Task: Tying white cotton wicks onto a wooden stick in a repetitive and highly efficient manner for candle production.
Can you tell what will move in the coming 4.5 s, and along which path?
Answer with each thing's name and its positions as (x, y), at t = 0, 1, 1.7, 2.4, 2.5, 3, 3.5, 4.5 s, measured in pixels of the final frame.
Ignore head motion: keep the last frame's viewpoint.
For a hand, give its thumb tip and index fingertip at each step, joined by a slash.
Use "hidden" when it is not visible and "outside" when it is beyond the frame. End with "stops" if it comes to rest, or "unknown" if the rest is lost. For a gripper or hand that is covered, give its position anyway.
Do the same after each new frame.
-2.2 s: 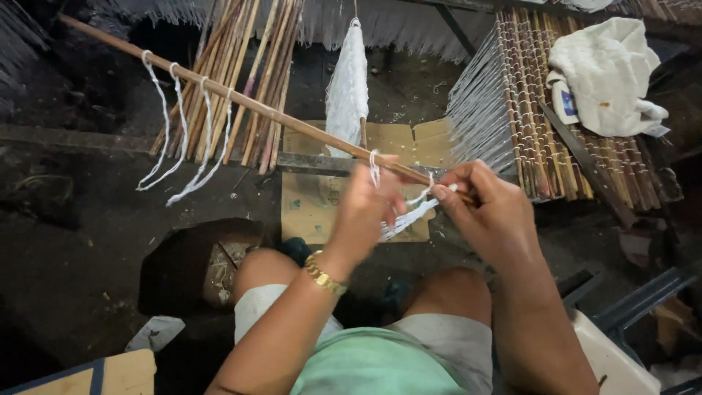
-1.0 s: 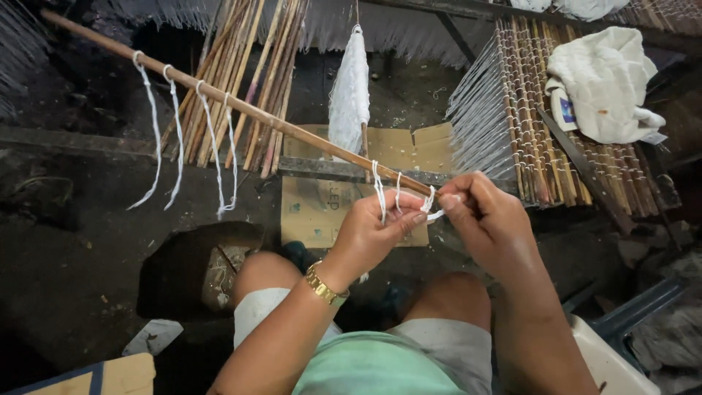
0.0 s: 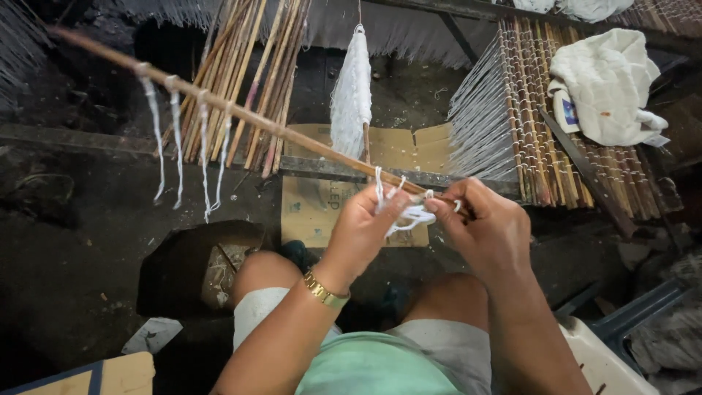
long wooden stick with wicks: (263, 123) (262, 110) (309, 134) (340, 96) (326, 112) (250, 123) (252, 111) (263, 103)
small bunch of white wicks: (415, 215) (411, 226) (404, 218) (468, 220) (462, 219) (433, 225) (406, 217) (431, 210)
left hand: (412, 197)/(414, 198) (386, 187)/(370, 187) (285, 155)/(296, 150) (292, 214)/(304, 222) (346, 213)/(343, 220) (428, 204)/(427, 187) (365, 179)/(381, 185) (433, 204)/(432, 207)
right hand: (431, 205)/(445, 204) (452, 199)/(469, 205) (462, 197)/(475, 202) (528, 170)/(542, 177) (512, 183)/(526, 175) (474, 200)/(456, 191) (450, 207)/(455, 191) (443, 211)/(448, 186)

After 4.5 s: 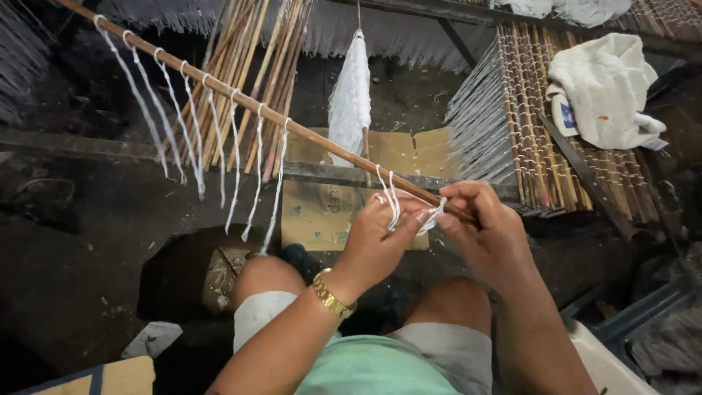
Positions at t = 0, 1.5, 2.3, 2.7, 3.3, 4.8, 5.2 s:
long wooden stick with wicks: (263, 111) (243, 120) (275, 104) (288, 85) (264, 109) (124, 174) (130, 175)
small bunch of white wicks: (431, 217) (413, 227) (423, 219) (460, 216) (422, 216) hidden hidden
left hand: (433, 211)/(432, 214) (365, 181)/(371, 208) (319, 188)/(331, 221) (395, 233)/(404, 234) (398, 189)/(414, 194) (266, 172)/(286, 171) (276, 171)/(294, 171)
right hand: (442, 218)/(447, 193) (446, 204)/(435, 194) (484, 190)/(482, 182) (508, 177)/(491, 167) (459, 207)/(463, 189) (371, 146)/(376, 145) (373, 150)/(376, 138)

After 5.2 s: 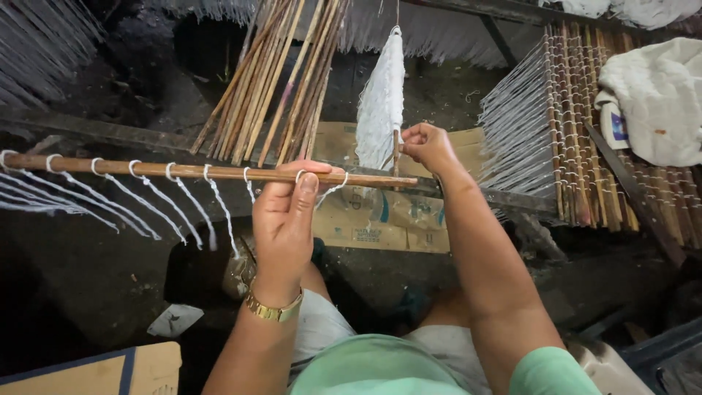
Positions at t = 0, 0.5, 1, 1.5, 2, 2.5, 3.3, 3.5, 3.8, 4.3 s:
left hand: (310, 173)/(328, 174) (314, 171)/(332, 171) (315, 167)/(334, 166) (318, 166)/(339, 167) (324, 170)/(343, 170) (318, 171)/(339, 169) (310, 169)/(330, 168) (312, 169)/(332, 167) (306, 173)/(326, 173) (311, 172)/(330, 173)
right hand: (402, 150)/(405, 138) (404, 145)/(402, 138) (403, 143)/(398, 138) (403, 161)/(402, 158) (395, 162)/(397, 149) (397, 157)/(396, 143) (394, 153)/(394, 123) (405, 143)/(400, 138) (396, 144)/(398, 141) (398, 160)/(397, 152)

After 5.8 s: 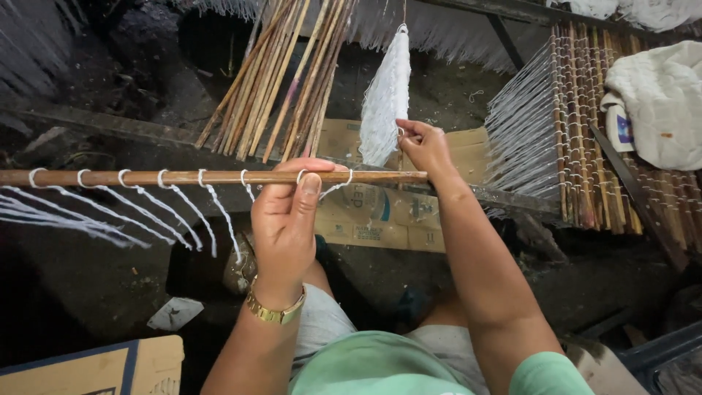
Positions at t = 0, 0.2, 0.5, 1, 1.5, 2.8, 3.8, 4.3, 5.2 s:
long wooden stick with wicks: (165, 178) (161, 178) (160, 178) (161, 178) (161, 184) (197, 170) (232, 168) (220, 148) (227, 127)
small bunch of white wicks: hidden hidden hidden (390, 153) (403, 156) (481, 165) (448, 233) (436, 221) (430, 220)
left hand: (313, 172)/(330, 172) (308, 171)/(327, 170) (308, 170)/(326, 169) (315, 173)/(330, 171) (313, 180)/(330, 175) (343, 179)/(361, 176) (403, 201)/(419, 202) (439, 232)/(434, 221) (441, 225)/(443, 218)
right hand: (399, 144)/(397, 127) (401, 147)/(399, 138) (403, 162)/(403, 150) (395, 195)/(396, 168) (408, 179)/(414, 159) (563, 167)/(559, 170) (490, 223)/(474, 211) (480, 206)/(463, 188) (447, 231)/(458, 189)

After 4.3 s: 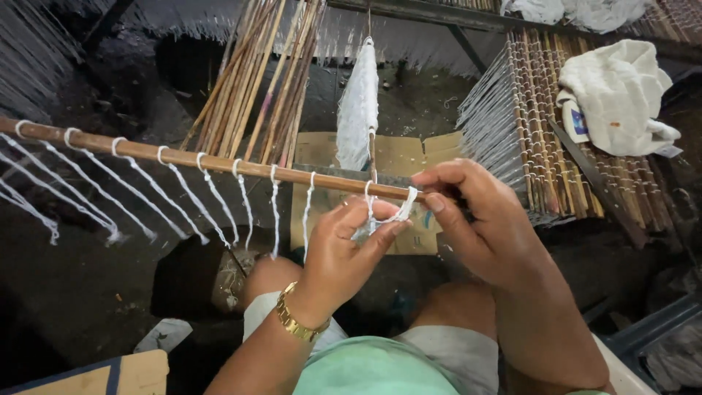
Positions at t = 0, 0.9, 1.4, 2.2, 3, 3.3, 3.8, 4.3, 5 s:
long wooden stick with wicks: (184, 158) (193, 139) (201, 140) (209, 139) (272, 178) (239, 176) (191, 174) (185, 192) (212, 157)
small bunch of white wicks: (397, 215) (393, 215) (403, 226) (396, 214) (429, 225) (429, 230) (569, 269) (424, 190) hidden
left hand: (401, 225)/(397, 216) (404, 219)/(406, 212) (390, 199)/(404, 221) (410, 228)/(411, 220) (384, 202)/(398, 207) (294, 179)/(300, 179) (264, 177)/(273, 172) (318, 205)/(332, 205) (394, 201)/(408, 197)
right hand: (434, 197)/(419, 182) (410, 224)/(417, 184) (425, 205)/(422, 184) (424, 210)/(425, 189) (461, 222)/(454, 217) (511, 229)/(508, 225) (575, 266)/(565, 254) (415, 148)/(405, 149) (443, 196)/(430, 182)

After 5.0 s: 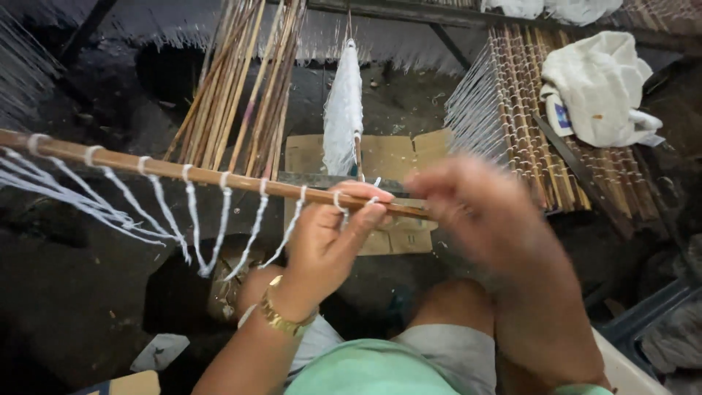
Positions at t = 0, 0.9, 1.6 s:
long wooden stick with wicks: (189, 173) (211, 156) (563, 1)
left hand: (376, 206)/(390, 202) (393, 211)/(387, 227) (364, 254)/(367, 266)
right hand: (426, 198)/(412, 185) (454, 215)/(431, 198) (638, 43)/(646, 39)

